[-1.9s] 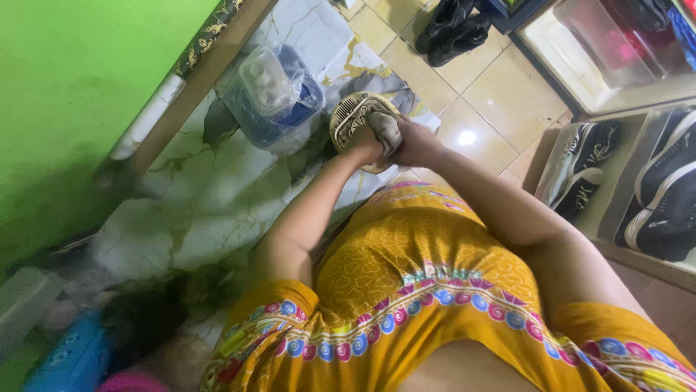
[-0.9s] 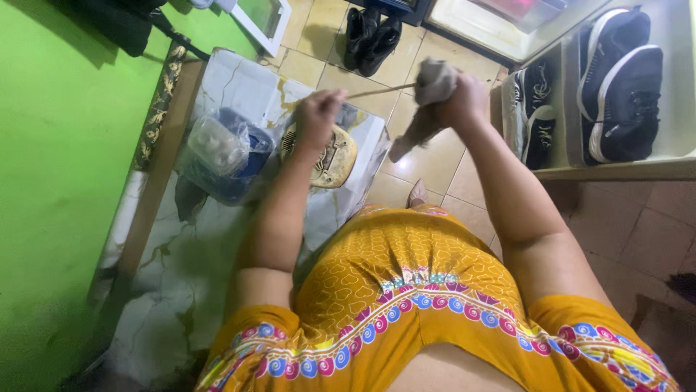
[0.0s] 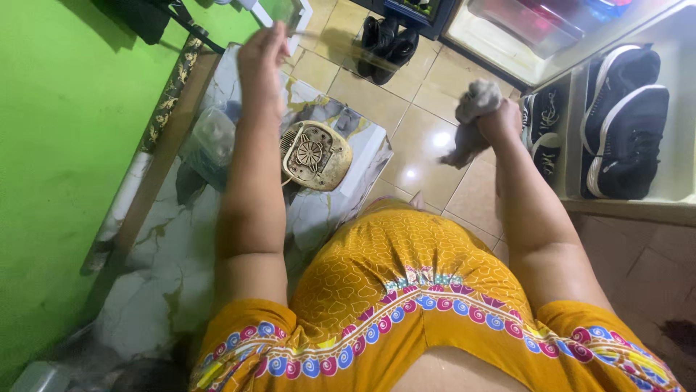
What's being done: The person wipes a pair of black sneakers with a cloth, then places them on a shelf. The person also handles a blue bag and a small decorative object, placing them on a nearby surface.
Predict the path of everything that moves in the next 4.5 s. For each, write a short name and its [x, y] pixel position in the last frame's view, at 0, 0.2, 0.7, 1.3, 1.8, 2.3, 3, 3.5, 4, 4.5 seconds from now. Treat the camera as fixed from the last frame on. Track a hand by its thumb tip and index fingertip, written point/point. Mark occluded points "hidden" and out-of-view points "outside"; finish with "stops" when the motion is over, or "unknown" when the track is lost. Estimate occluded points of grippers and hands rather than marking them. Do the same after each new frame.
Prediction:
beige and grey electric appliance with cord: [315, 155] [315, 155] [315, 155] [315, 155] [315, 155] [315, 155] [290, 173] [310, 126] [307, 103] [324, 107]
grey cloth: [474, 113] [471, 106] [473, 83] [419, 109] [411, 150] [420, 167] [389, 158] [358, 55] [329, 18] [352, 42]
left hand: [285, 26]/[288, 53] [261, 26]/[271, 53] [335, 64]/[342, 76] [371, 143]/[367, 140] [332, 176]/[330, 173] [292, 189]/[300, 197] [311, 192]/[313, 189] [318, 175]/[326, 163] [313, 156]/[324, 148] [323, 163]/[307, 142]
right hand: [472, 109]/[487, 105] [474, 111]/[484, 107] [473, 76]/[471, 76] [417, 118]/[426, 98] [415, 174]/[421, 151] [422, 170]/[428, 162] [391, 164]/[389, 155] [352, 64]/[357, 66] [327, 25]/[344, 23] [344, 68]/[357, 61]

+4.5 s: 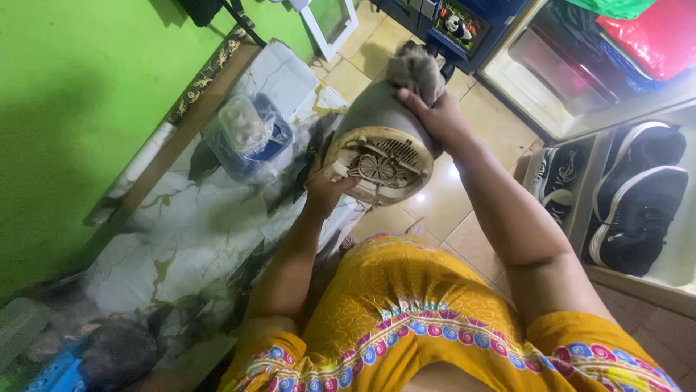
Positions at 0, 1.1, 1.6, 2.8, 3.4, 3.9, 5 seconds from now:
beige and grey electric appliance with cord: [383, 142] [360, 193] [376, 169] [339, 193] [347, 198] [350, 200] [333, 185]
grey cloth: [416, 74] [400, 182] [418, 183] [373, 158] [365, 152] [381, 149] hidden
left hand: [356, 183]/[344, 157] [351, 190]/[331, 152] [385, 204]/[362, 174] [317, 207]/[310, 199] [321, 199]/[317, 192] [324, 203]/[322, 196] [305, 189]/[300, 178]
right hand: [404, 99]/[415, 91] [382, 200]/[392, 190] [397, 181]/[404, 178] [375, 163]/[371, 156] [353, 154]/[356, 157] [366, 162]/[372, 161] [329, 150]/[331, 130]

